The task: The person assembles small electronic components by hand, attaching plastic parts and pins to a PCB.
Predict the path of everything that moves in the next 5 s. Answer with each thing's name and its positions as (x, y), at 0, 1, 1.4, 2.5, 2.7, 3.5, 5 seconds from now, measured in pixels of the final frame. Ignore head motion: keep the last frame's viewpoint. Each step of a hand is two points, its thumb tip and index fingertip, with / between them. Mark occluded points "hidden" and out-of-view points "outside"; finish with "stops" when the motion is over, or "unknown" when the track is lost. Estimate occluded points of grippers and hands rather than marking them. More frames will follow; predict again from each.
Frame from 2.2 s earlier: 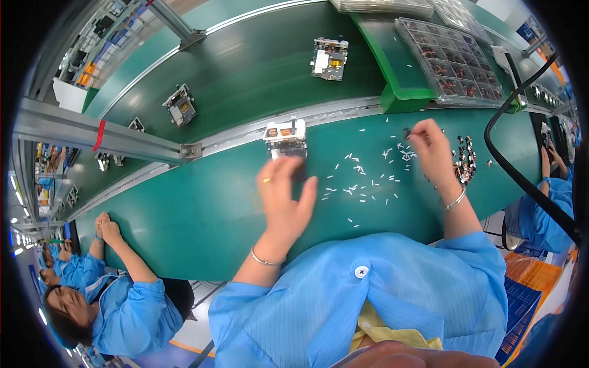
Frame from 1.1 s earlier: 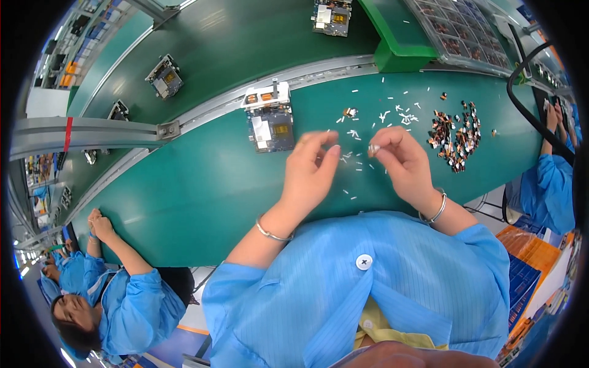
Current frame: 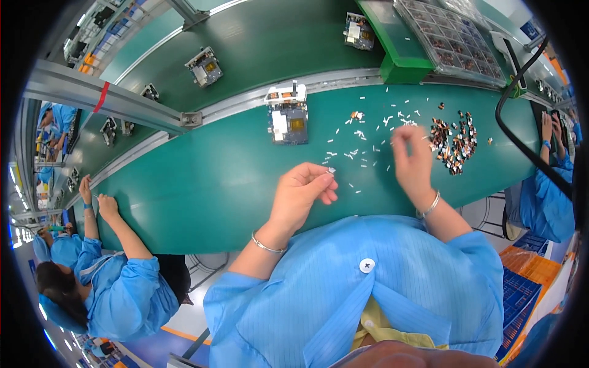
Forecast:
circuit board module with white plastic bracket: (288, 114) (288, 114) (288, 114) (321, 122) (319, 122) (314, 120) (329, 30)
circuit board module with white plastic bracket: (204, 68) (204, 68) (204, 68) (204, 68) (204, 68) (204, 68) (263, 37)
small black and copper flex component: (330, 170) (331, 155) (334, 158) (338, 127) (329, 124) hidden hidden
left hand: (328, 177)/(333, 173) (324, 166)/(326, 158) (326, 167)/(327, 161) (321, 144)/(308, 108) (318, 138)/(302, 99) (320, 128)/(312, 105) (283, 47)/(254, 26)
right hand: (396, 139)/(397, 135) (333, 161)/(335, 165) (337, 164)/(339, 166) (343, 134)/(342, 127) (335, 128)/(334, 123) (331, 124)/(330, 116) (345, 60)/(336, 56)

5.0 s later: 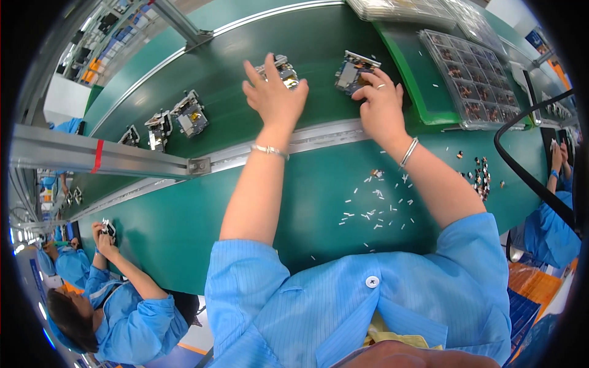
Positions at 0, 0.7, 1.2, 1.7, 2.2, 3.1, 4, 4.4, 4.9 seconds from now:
circuit board module with white plastic bracket: (356, 75) (381, 91) (381, 91) (381, 91) (381, 91) (381, 91) (381, 91) hidden hidden
circuit board module with white plastic bracket: (280, 74) (304, 178) (301, 183) (301, 183) (301, 183) (298, 188) (290, 193) (291, 196) (287, 200)
small black and copper flex component: hidden (423, 186) (380, 206) (360, 212) (357, 221) (307, 180) hidden hidden hidden
left hand: (300, 84)/(269, 57) (321, 193)/(297, 163) (374, 221)/(373, 214) (354, 215)/(357, 207) (350, 231)/(354, 234) (297, 188)/(282, 157) (301, 183)/(295, 161) stops
right hand: (367, 104)/(358, 99) (426, 189)/(428, 183) (385, 207)/(387, 200) (363, 211)/(364, 215) (364, 218)/(360, 213) (316, 183)/(313, 179) (311, 181)/(309, 176) (313, 181)/(310, 168) (311, 181)/(306, 166)

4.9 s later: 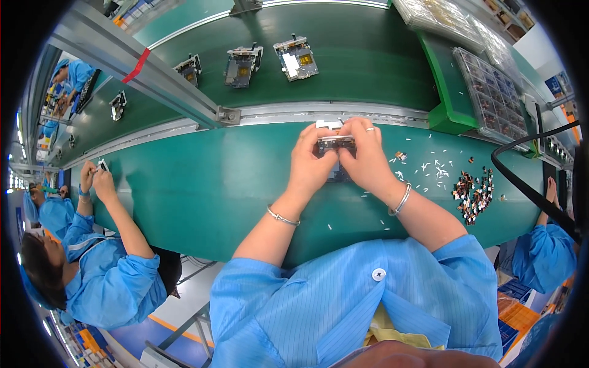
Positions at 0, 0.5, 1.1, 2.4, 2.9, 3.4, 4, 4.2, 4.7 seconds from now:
circuit board module with white plastic bracket: (335, 150) (343, 141) (427, 82) stops
circuit board module with white plastic bracket: (296, 59) (296, 59) (296, 59) (296, 59) (296, 59) (296, 59) (338, 142) stops
small black and copper flex component: hidden hidden hidden (385, 179) (379, 187) (379, 192) (342, 141) hidden hidden
left hand: (334, 151)/(333, 133) (329, 154)/(321, 122) (336, 84)/(315, 53) (374, 189)/(376, 184) (374, 188)/(375, 185) (370, 194)/(374, 199) (334, 157)/(325, 118) (333, 154)/(325, 118) (332, 146)/(330, 125)
right hand: (343, 151)/(343, 134) (348, 141)/(350, 127) (403, 116)/(397, 106) (386, 181)/(387, 183) (379, 187)/(382, 192) (384, 195)/(383, 189) (346, 147)/(346, 142) stops

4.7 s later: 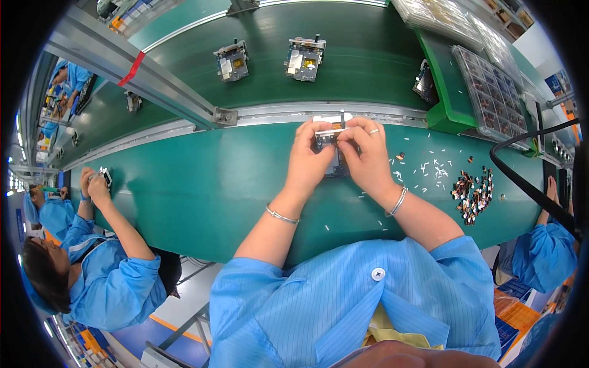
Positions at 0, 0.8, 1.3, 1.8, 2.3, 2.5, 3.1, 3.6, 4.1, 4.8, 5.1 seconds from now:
circuit board module with white plastic bracket: (305, 58) (305, 58) (305, 58) (305, 58) (305, 58) (305, 58) (353, 52) (237, 154) stops
left hand: (330, 146)/(327, 125) (330, 146)/(328, 128) (330, 148)/(327, 126) (329, 146)/(329, 127) (330, 145)/(328, 125) (324, 135)/(319, 117) (351, 66)/(339, 46) (258, 168)/(239, 145) (331, 148)/(326, 119) (334, 146)/(332, 131) (333, 147)/(331, 132)
right hand: (343, 144)/(345, 139) (342, 145)/(341, 129) (344, 145)/(341, 128) (343, 144)/(341, 129) (343, 145)/(344, 133) (342, 143)/(343, 136) (341, 148)/(341, 142) (345, 145)/(346, 140) (344, 143)/(344, 138) (345, 145)/(345, 129) (341, 146)/(340, 130)

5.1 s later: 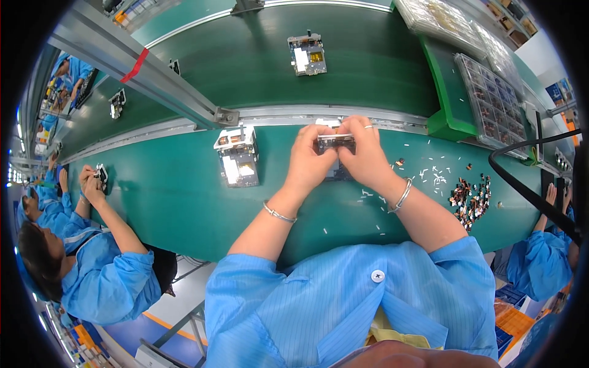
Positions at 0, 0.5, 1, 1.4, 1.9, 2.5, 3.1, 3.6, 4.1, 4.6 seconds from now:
circuit board module with white plastic bracket: (334, 149) (368, 129) (424, 81) stops
circuit board module with white plastic bracket: (307, 54) (307, 54) (319, 47) (329, 134) (323, 145) stops
small black and copper flex component: (399, 162) (399, 162) (399, 162) (401, 164) (385, 193) (376, 187) (374, 185) hidden hidden hidden
left hand: (333, 150)/(332, 135) (338, 136)/(334, 114) (334, 61)/(319, 35) (340, 152)/(331, 122) (371, 195)/(374, 196) (366, 190)/(369, 186) (351, 193)/(352, 190) (317, 158)/(309, 122) (316, 151)/(310, 122) (315, 148)/(315, 128)
right hand: (342, 150)/(341, 134) (364, 134)/(362, 125) (398, 106)/(393, 101) (399, 164)/(404, 156) (383, 199)/(386, 196) (376, 187)/(375, 190) (374, 191)/(373, 186) (331, 145)/(332, 141) (327, 144)/(327, 140) (330, 145)/(328, 129)

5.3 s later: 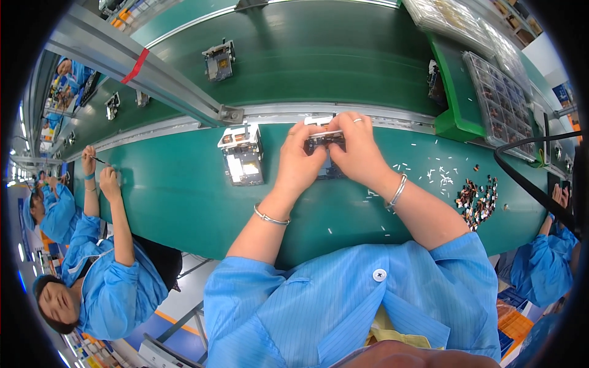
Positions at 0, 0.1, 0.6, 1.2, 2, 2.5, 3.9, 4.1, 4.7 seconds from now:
circuit board module with white plastic bracket: (242, 155) (242, 155) (242, 155) (240, 154) (343, 145) (349, 146) (349, 146) (350, 147) (344, 148)
circuit board module with white plastic bracket: (325, 146) (325, 147) (327, 147) (353, 109) (421, 69) stops
small black and copper flex component: hidden hidden hidden hidden hidden (444, 168) (382, 198) (370, 159) hidden
left hand: (322, 147)/(323, 130) (321, 147)/(322, 130) (322, 147)/(322, 129) (277, 161)/(259, 130) (346, 158)/(331, 121) (380, 192)/(385, 187) (371, 195)/(377, 199) (343, 161)/(339, 139) (341, 153)/(336, 120)
right hand: (335, 146)/(333, 130) (334, 145)/(332, 130) (334, 143)/(331, 127) (361, 104)/(359, 89) (452, 171)/(452, 166) (446, 166)/(450, 164) (385, 200)/(384, 193) (374, 166)/(377, 160) (356, 147)/(359, 142)

